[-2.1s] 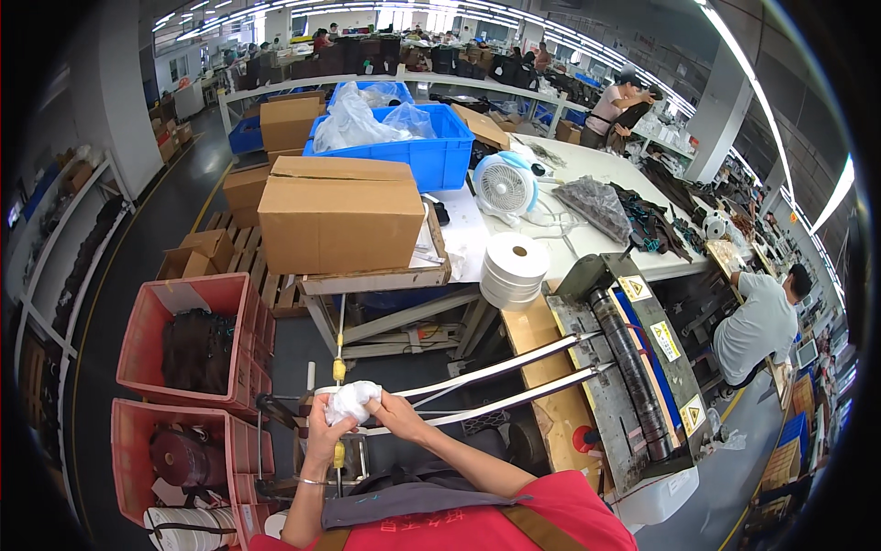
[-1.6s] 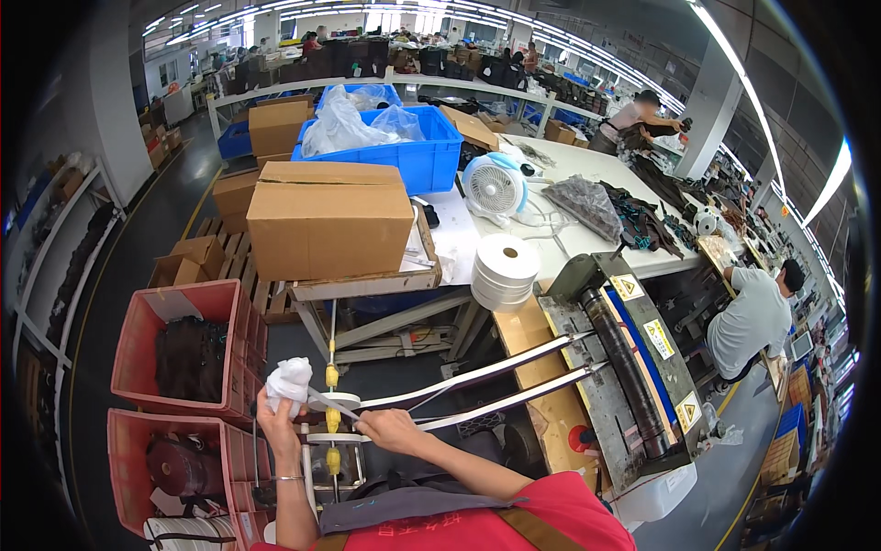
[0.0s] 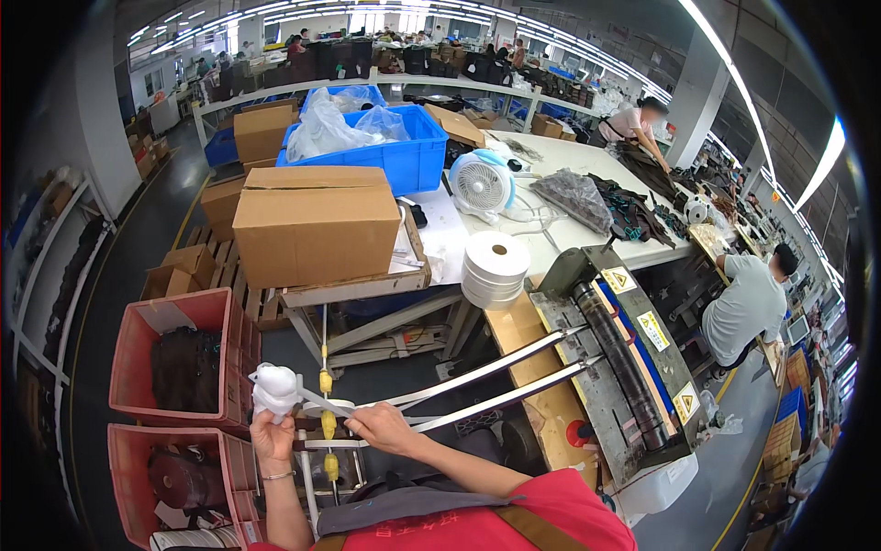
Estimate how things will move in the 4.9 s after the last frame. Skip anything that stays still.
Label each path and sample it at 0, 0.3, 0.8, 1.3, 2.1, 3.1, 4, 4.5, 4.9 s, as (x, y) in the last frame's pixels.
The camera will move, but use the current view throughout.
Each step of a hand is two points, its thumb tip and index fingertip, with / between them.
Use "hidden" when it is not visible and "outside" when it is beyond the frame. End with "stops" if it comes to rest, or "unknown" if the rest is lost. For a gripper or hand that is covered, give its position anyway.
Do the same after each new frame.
white wound bundle of backing strip: (275, 390) (264, 391) (340, 436) (273, 394) (286, 398) (269, 383) (259, 379) (252, 377) (273, 385)
left hand: (269, 413)/(265, 389) (261, 413)/(259, 393) (332, 444)/(333, 421) (268, 409)/(271, 394) (273, 414)/(278, 396) (262, 404)/(264, 381) (241, 400)/(255, 377) (245, 398)/(245, 376) (274, 401)/(262, 376)
right hand: (350, 421)/(359, 422) (354, 430)/(360, 427) (346, 417)/(358, 418) (351, 440)/(356, 433) (358, 426)/(360, 422) (365, 427)/(375, 429) (369, 424)/(373, 417) (367, 433)/(370, 425) (357, 452)/(370, 450)

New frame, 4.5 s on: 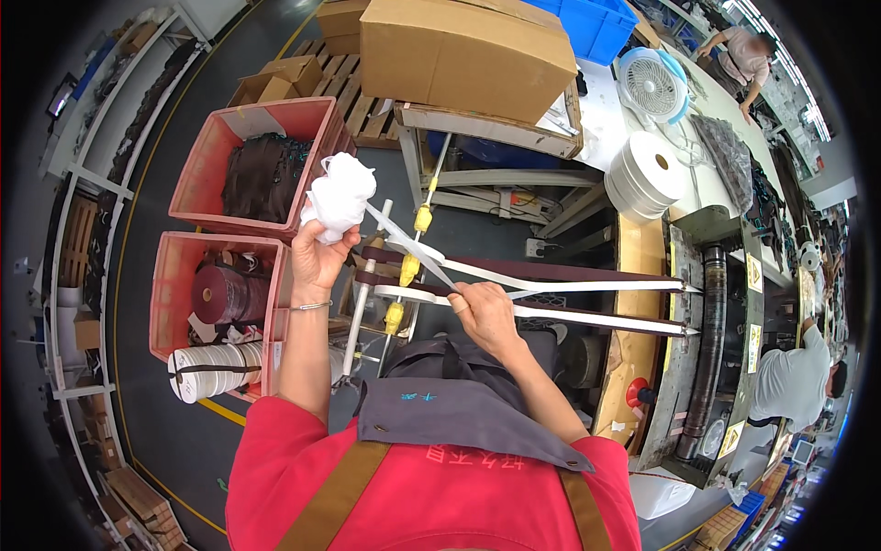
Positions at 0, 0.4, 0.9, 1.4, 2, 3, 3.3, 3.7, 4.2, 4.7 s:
white wound bundle of backing strip: (339, 196) (363, 211) (400, 261) (422, 284) (383, 242) (340, 248) (336, 251) (318, 251) (313, 254) (290, 251)
left hand: (321, 221)/(330, 193) (357, 230)/(351, 196) (377, 262)/(401, 237) (415, 290)/(429, 271) (360, 259)/(384, 235) (319, 266)/(351, 226) (313, 273)/(351, 238) (295, 271)/(330, 238) (292, 273)/(327, 243) (275, 273)/(301, 239)
right hand: (453, 298)/(459, 288) (435, 317)/(448, 319) (450, 293)/(461, 299) (432, 291)/(448, 294) (443, 283)/(444, 278) outside outside outside outside unknown

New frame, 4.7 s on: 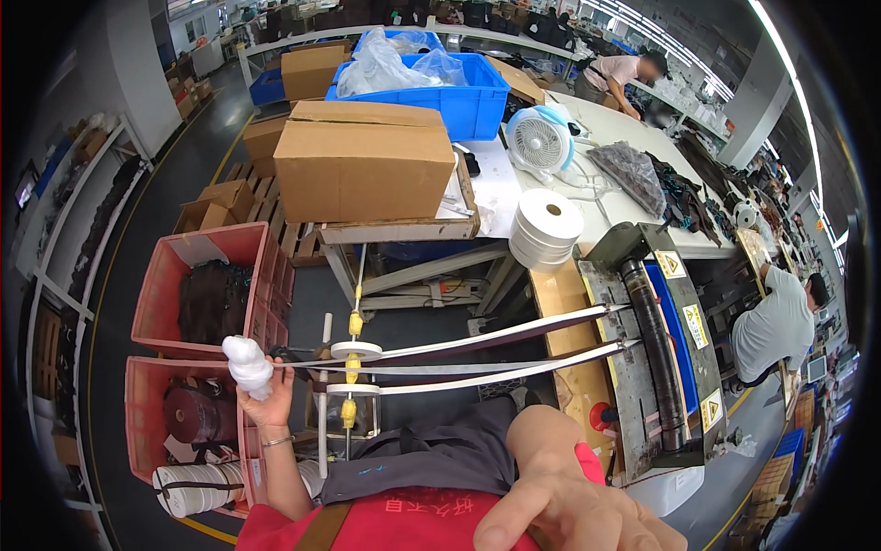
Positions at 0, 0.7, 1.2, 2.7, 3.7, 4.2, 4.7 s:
white wound bundle of backing strip: (248, 365) (194, 374) (169, 376) (280, 346) (311, 383) (346, 292) (351, 312)
left hand: (238, 385)/(255, 354) (196, 393)/(198, 359) (170, 393)/(168, 359) (250, 341)/(301, 303) (284, 375)/(316, 366) (346, 304)/(339, 281) (328, 313)/(344, 298)
right hand: outside outside outside (348, 360)/(353, 366) (469, 313)/(454, 318) (390, 401)/(400, 399) (405, 362)/(408, 369)

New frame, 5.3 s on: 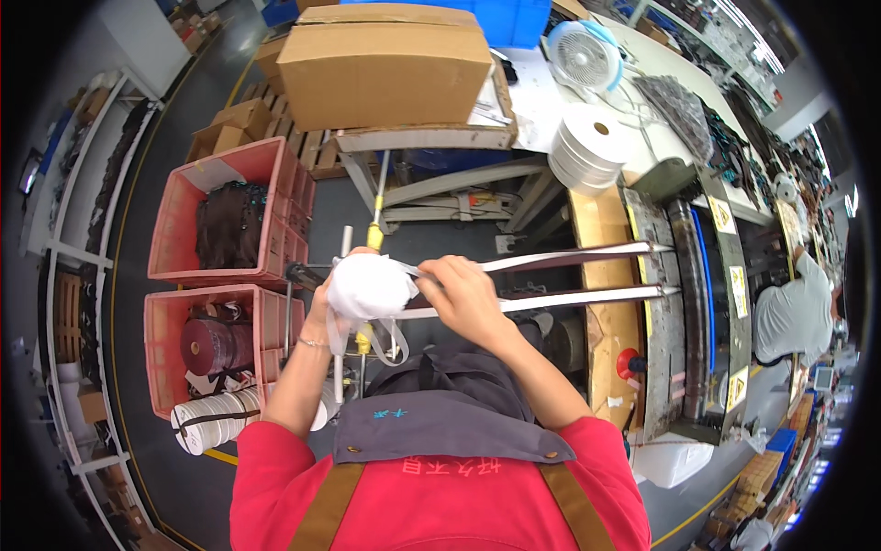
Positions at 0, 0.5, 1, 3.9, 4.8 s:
white wound bundle of backing strip: (369, 287) (260, 299) (262, 295) (330, 312) (362, 331)
left hand: (347, 275)/(378, 255) (234, 321)/(258, 261) (236, 316)/(249, 270) (309, 328)/(321, 287) (346, 319)/(355, 299)
right hand: (427, 283)/(429, 272) (630, 544)/outside outside (410, 296)/(424, 290) (378, 332)/(391, 320)

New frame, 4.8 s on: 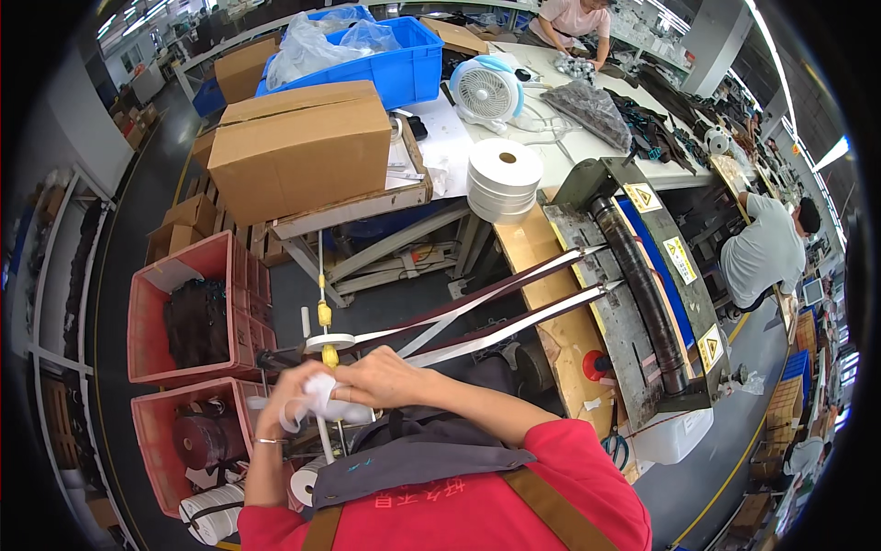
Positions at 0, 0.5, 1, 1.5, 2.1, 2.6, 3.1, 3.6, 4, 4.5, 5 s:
white wound bundle of backing strip: (328, 398) (306, 364) (268, 342) (270, 357) (354, 404) (341, 361) (338, 362) (276, 345) (278, 333) (358, 381) (237, 349)
left hand: (312, 391)/(318, 371) (294, 368)/(287, 349) (261, 363)/(255, 338) (254, 375)/(265, 352) (333, 389)/(341, 376) (314, 369)/(321, 341) (327, 374)/(323, 346) (272, 373)/(263, 339) (277, 352)/(260, 331) (335, 400)/(336, 363) (234, 375)/(229, 342)
right hand: (340, 395)/(350, 383) (337, 397)/(353, 387) (335, 390)/(353, 385) (342, 370)/(352, 372) (322, 373)/(336, 371) (349, 359)/(338, 331) (358, 344)/(346, 333) (366, 358)/(363, 342) (360, 379)/(371, 375) (387, 362)/(392, 365) (376, 368)/(376, 361)

